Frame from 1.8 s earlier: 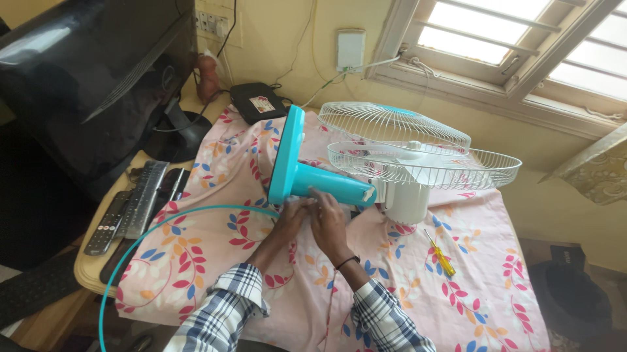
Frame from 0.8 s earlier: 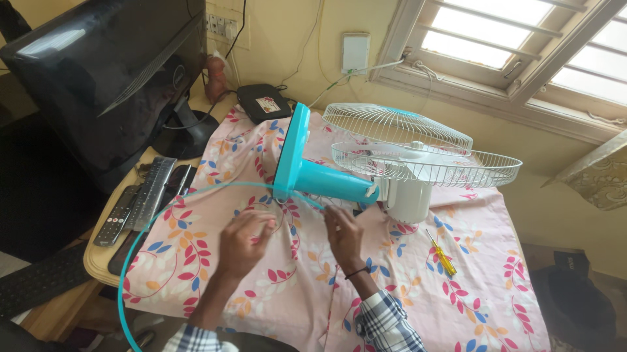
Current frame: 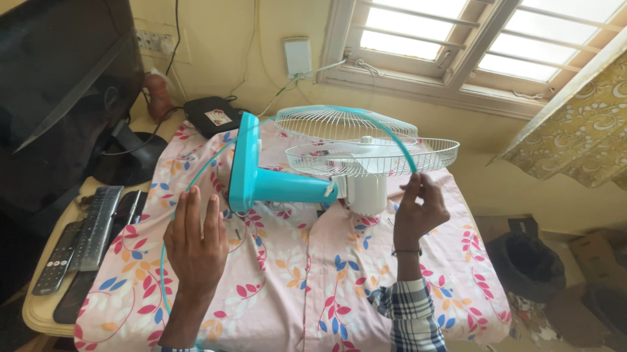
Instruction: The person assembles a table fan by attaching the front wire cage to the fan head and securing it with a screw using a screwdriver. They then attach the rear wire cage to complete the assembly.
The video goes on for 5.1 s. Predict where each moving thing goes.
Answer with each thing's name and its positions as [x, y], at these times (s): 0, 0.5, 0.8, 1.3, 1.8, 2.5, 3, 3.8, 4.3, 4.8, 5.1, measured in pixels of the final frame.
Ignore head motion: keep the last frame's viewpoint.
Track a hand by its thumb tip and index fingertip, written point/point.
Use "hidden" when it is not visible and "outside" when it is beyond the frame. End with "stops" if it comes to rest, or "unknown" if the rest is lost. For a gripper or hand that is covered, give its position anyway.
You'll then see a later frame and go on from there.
teal plastic rim ring: [269, 118] [288, 72] [257, 38] [237, 9] [269, 13] [514, 10] [291, 20] [371, 30] [367, 58] [391, 36] [358, 40]
teal and white table fan with rear cage: [341, 184] [341, 184] [341, 184] [341, 184] [341, 184] [341, 184] [341, 184] [341, 184] [344, 185] [348, 191] [347, 195]
left hand: [219, 212]/[211, 194] [220, 185]/[218, 174] [225, 88]/[238, 84] [219, 27]/[235, 24] [239, 40]/[250, 43] [339, 206]/[338, 195] [290, 171]/[300, 186] [292, 134]/[295, 140] [295, 147]/[296, 148] [296, 167]/[297, 158] [295, 176]/[300, 163]
right hand: [416, 174]/[417, 173] [445, 175]/[446, 174] [405, 208]/[404, 194] [387, 224]/[369, 226] [330, 271]/[328, 280] [369, 194]/[358, 200] [384, 202]/[365, 220] [471, 130]/[469, 134] [460, 150]/[464, 147] [466, 195]/[478, 194] [463, 218]/[476, 217]

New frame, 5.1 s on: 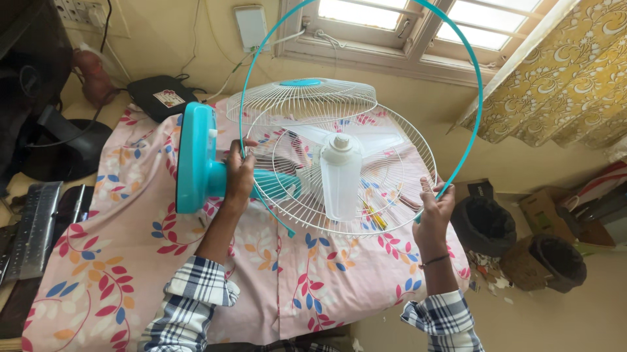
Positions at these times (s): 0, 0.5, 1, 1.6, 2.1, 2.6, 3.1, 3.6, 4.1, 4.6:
teal plastic rim ring: [309, 2] outside outside outside [288, 33] [283, 33] [276, 31] [282, 8] [262, 25] [244, 25]
teal and white table fan with rear cage: [308, 176] [301, 164] [294, 158] [286, 150] [276, 153] [271, 154] stops
white front wire cage with teal LG cap: [302, 96] [302, 96] [302, 96] [302, 96] [302, 96] [302, 96] [265, 69] [255, 41] [283, 82] [306, 127]
left hand: [251, 158]/[256, 145] [240, 135]/[241, 127] [234, 139]/[233, 133] [229, 145]/[227, 139] [225, 142]/[222, 140] [222, 145]/[219, 146] [219, 145]/[216, 143] [221, 141]/[217, 142] [214, 136]/[215, 139] [213, 140]/[213, 143]
right hand: [423, 190]/[436, 189] [407, 190]/[421, 189] [393, 184]/[406, 176] [390, 183]/[396, 178] [419, 166]/[411, 191] [342, 104]/[338, 102] [321, 78]/[321, 72] [311, 72]/[317, 61] [367, 150]/[372, 137] [380, 201]/[387, 168]

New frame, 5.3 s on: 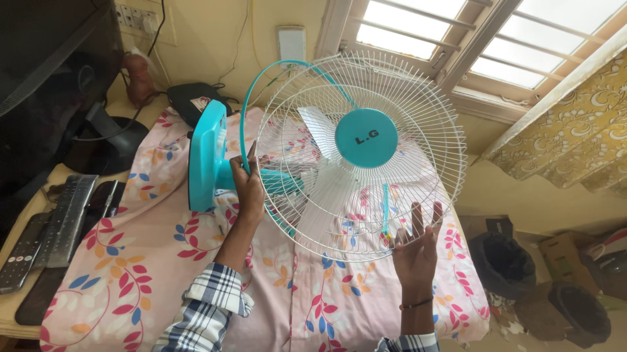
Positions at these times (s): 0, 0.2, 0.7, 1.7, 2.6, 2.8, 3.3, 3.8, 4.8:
teal plastic rim ring: [292, 62] [290, 61] [295, 58] [298, 66] [317, 56] [321, 56] [319, 50] [313, 46] [305, 45]
white front wire cage with teal LG cap: [363, 152] [361, 156] [359, 169] [355, 179] [357, 187] [356, 190] [352, 185] [346, 166] [343, 164]
left hand: [253, 159]/[252, 160] [251, 157]/[251, 159] [254, 162]/[252, 163] [253, 175]/[257, 165] [253, 178]/[259, 170] [252, 182]/[258, 175] [248, 175]/[256, 171] [246, 158]/[253, 154] [249, 156]/[253, 151]
right hand: [430, 228]/[430, 206] [429, 228]/[432, 205] [434, 234]/[438, 213] [425, 226]/[432, 219] [431, 230]/[426, 231] [438, 225]/[430, 230] [434, 224]/[427, 216] [429, 206]/[425, 200] [413, 208]/[417, 197]

